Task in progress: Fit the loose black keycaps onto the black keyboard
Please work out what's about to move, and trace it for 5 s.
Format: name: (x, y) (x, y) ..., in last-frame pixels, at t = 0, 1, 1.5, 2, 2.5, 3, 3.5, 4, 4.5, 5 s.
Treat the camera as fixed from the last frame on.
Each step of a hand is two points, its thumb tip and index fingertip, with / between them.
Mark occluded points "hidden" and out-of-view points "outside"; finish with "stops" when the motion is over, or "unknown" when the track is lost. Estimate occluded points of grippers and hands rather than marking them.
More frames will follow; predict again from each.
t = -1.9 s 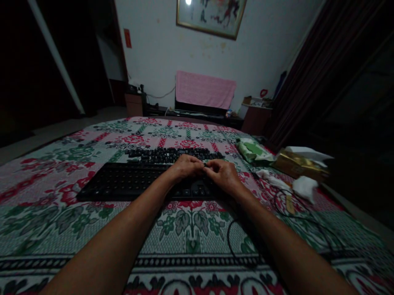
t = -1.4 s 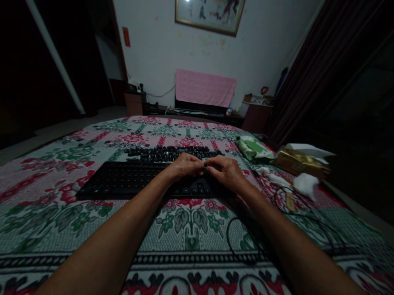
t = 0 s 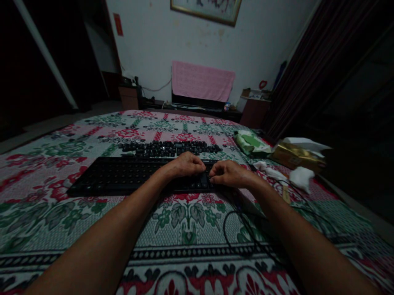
left hand: (204, 170)/(205, 172) (209, 176)/(206, 178) (210, 177)/(206, 178) (210, 177)/(207, 178) (208, 176)/(207, 178) (182, 161)/(182, 160) (185, 162)/(185, 160) (176, 161)/(176, 160) stops
right hand: (213, 180)/(211, 178) (216, 180)/(211, 181) (215, 180)/(211, 180) (215, 180)/(211, 179) (215, 179)/(212, 181) (215, 177)/(213, 180) (218, 176)/(216, 179) (204, 154)/(201, 151) (200, 155)/(197, 150) (199, 155)/(197, 151)

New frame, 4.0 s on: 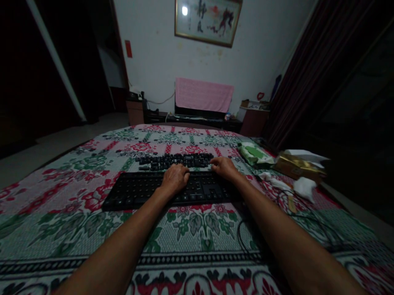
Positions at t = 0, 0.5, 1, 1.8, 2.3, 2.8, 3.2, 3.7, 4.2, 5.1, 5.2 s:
black keycap: hidden hidden (205, 163) (212, 170) (213, 188) (213, 189) (214, 189) (213, 189) (213, 190) hidden hidden
left hand: (189, 174)/(189, 172) (190, 173)/(189, 172) (190, 173)/(189, 172) (190, 173)/(188, 173) (190, 173)/(188, 173) (212, 188)/(206, 186) (213, 188)/(208, 187) (212, 188)/(208, 187) (211, 189)/(208, 186) (187, 208)/(191, 174) (190, 208)/(193, 174)
right hand: (213, 166)/(210, 163) (209, 166)/(206, 162) (208, 166)/(206, 163) (214, 173)/(212, 172) (217, 192)/(213, 190) (217, 193)/(214, 191) (218, 193)/(213, 190) (218, 192)/(214, 190) (217, 190)/(215, 191) (203, 210)/(191, 175) (206, 209)/(194, 175)

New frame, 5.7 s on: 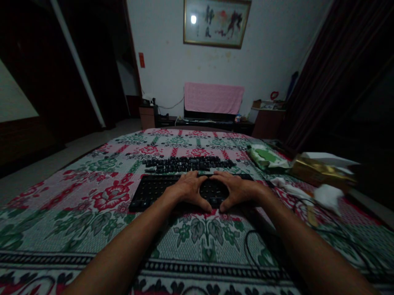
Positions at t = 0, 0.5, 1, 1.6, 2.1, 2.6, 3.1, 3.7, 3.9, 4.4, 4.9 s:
wide black keycap: hidden hidden (202, 167) (206, 170) (214, 180) (217, 184) (214, 184) (230, 175) (231, 178) (232, 178) (215, 186)
left hand: (209, 212)/(209, 178) (193, 178)/(194, 175) (192, 178)/(194, 175) (205, 170)/(206, 168) (210, 177)/(211, 176) (214, 188)/(216, 185) (208, 185)/(212, 182) (206, 185)/(209, 182) (206, 185)/(209, 183) (206, 186)/(209, 184) (209, 189)/(213, 187)
right hand: (226, 211)/(212, 178) (206, 170)/(203, 164) (205, 170)/(202, 166) (206, 174)/(204, 170) (221, 187)/(216, 181) (224, 188)/(221, 187) (221, 187)/(217, 187) (233, 176)/(229, 174) (235, 179)/(231, 179) (234, 180)/(231, 179) (224, 189)/(218, 187)

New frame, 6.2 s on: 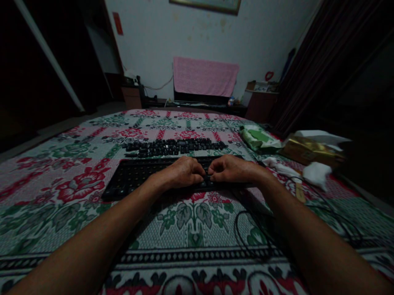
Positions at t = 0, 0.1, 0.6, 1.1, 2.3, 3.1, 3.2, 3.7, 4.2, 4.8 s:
left hand: (201, 179)/(206, 178) (201, 180)/(207, 179) (202, 181)/(205, 177) (202, 180)/(205, 175) (202, 179)/(204, 175) (203, 177)/(204, 175) (203, 178)/(204, 176) (196, 166)/(197, 167) (167, 160)/(171, 157) (175, 160)/(178, 156)
right hand: (216, 178)/(211, 178) (216, 179)/(211, 179) (217, 179)/(212, 179) (218, 178)/(211, 179) (217, 178)/(211, 179) (217, 178)/(212, 178) (217, 178)/(212, 178) (214, 173)/(212, 177) (214, 170)/(211, 172) (215, 165)/(213, 168)

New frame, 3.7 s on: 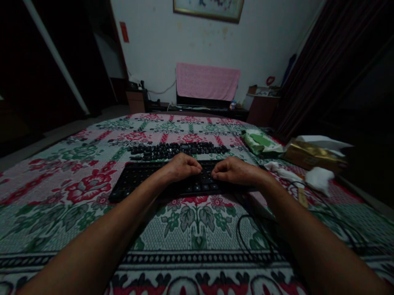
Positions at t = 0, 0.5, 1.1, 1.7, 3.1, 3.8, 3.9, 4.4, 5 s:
left hand: (199, 170)/(200, 171) (171, 163)/(175, 161) (178, 163)/(181, 160) (190, 155)/(190, 153) (199, 182)/(201, 182) stops
right hand: (217, 177)/(215, 180) (217, 174)/(214, 176) (218, 169)/(215, 172) (217, 165)/(212, 165) (211, 178)/(205, 180) (208, 180)/(205, 181) (207, 179)/(205, 181) stops

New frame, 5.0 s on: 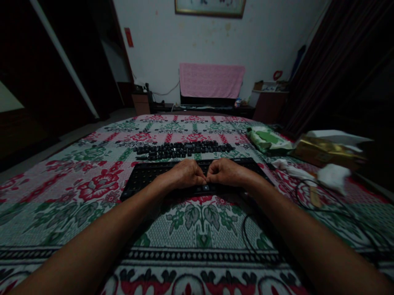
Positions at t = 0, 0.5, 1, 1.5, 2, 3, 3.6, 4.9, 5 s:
black keycap: hidden hidden hidden hidden hidden (195, 154) (202, 156) (198, 182) (198, 182)
left hand: (205, 182)/(205, 182) (204, 180)/(204, 180) (203, 170)/(204, 174) (183, 155)/(185, 153) (190, 152)/(188, 152) (194, 152)/(192, 153) (201, 160)/(202, 156) (198, 184)/(197, 180) (198, 184)/(197, 180)
right hand: (209, 179)/(210, 180) (211, 179)/(209, 180) (210, 179)/(207, 181) (207, 163)/(202, 163) (206, 166)/(202, 168) (208, 163)/(202, 161) (205, 160)/(202, 156) (203, 179)/(201, 181) (203, 180)/(201, 181)

